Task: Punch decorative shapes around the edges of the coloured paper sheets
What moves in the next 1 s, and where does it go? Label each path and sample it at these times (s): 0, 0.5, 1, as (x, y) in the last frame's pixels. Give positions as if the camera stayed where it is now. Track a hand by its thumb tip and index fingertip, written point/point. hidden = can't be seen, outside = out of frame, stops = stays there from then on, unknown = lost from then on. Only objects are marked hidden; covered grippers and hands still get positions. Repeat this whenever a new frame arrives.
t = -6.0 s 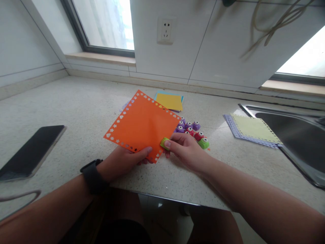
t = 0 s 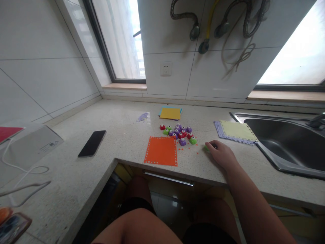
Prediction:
right hand: (207, 143)/(208, 146) (207, 143)/(207, 146) (217, 146)/(214, 145)

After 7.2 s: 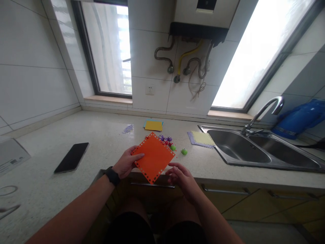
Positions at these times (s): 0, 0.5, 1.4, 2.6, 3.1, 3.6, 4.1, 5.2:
orange paper sheet with punched edges: (153, 157) (158, 151) (149, 146) (148, 145) (148, 146) stops
left hand: (145, 155)/(144, 150) (144, 150)/(150, 149) (152, 156)/(148, 164) (152, 157)/(148, 165) (152, 157)/(149, 165) (152, 157)/(149, 164) (145, 151)/(151, 161) (144, 150)/(151, 163)
right hand: (173, 167)/(169, 166) (171, 153)/(169, 154) (165, 148)/(164, 151) (160, 154)/(159, 155) (158, 157)/(158, 158) (160, 156)/(160, 160) (162, 153)/(161, 157) (162, 152)/(162, 157)

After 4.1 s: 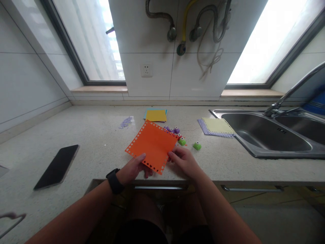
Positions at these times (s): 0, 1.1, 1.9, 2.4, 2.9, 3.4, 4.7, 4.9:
left hand: (146, 153)/(155, 164) (144, 152)/(155, 167) (157, 165)/(155, 173) (157, 163)/(155, 172) (155, 167)/(153, 174) (150, 164)/(154, 173) stops

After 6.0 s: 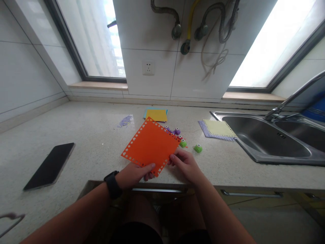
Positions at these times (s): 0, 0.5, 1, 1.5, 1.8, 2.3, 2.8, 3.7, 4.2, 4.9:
orange paper sheet with punched edges: (151, 146) (148, 145) (143, 141) (141, 139) (143, 140) (141, 139) (136, 137) (140, 134) (147, 152) (147, 153)
red craft punch: hidden hidden hidden hidden (170, 134) (174, 119) (171, 116) (162, 139) (168, 145) (169, 128)
left hand: (157, 164)/(154, 175) (155, 163)/(151, 176) (150, 158)/(152, 170) (150, 154)/(152, 163) (151, 155)/(153, 165) (149, 154)/(153, 166) (146, 150)/(148, 160) (140, 148)/(147, 151) (141, 148)/(146, 145) (144, 149)/(145, 147)
right hand: (170, 155)/(169, 162) (184, 145)/(180, 149) (180, 136)/(184, 139) (174, 135)/(175, 134) (170, 136)/(173, 137) (175, 119)/(173, 119) (175, 113)/(173, 114) (163, 139)/(157, 134) (170, 145)/(163, 143) (169, 132)/(170, 125)

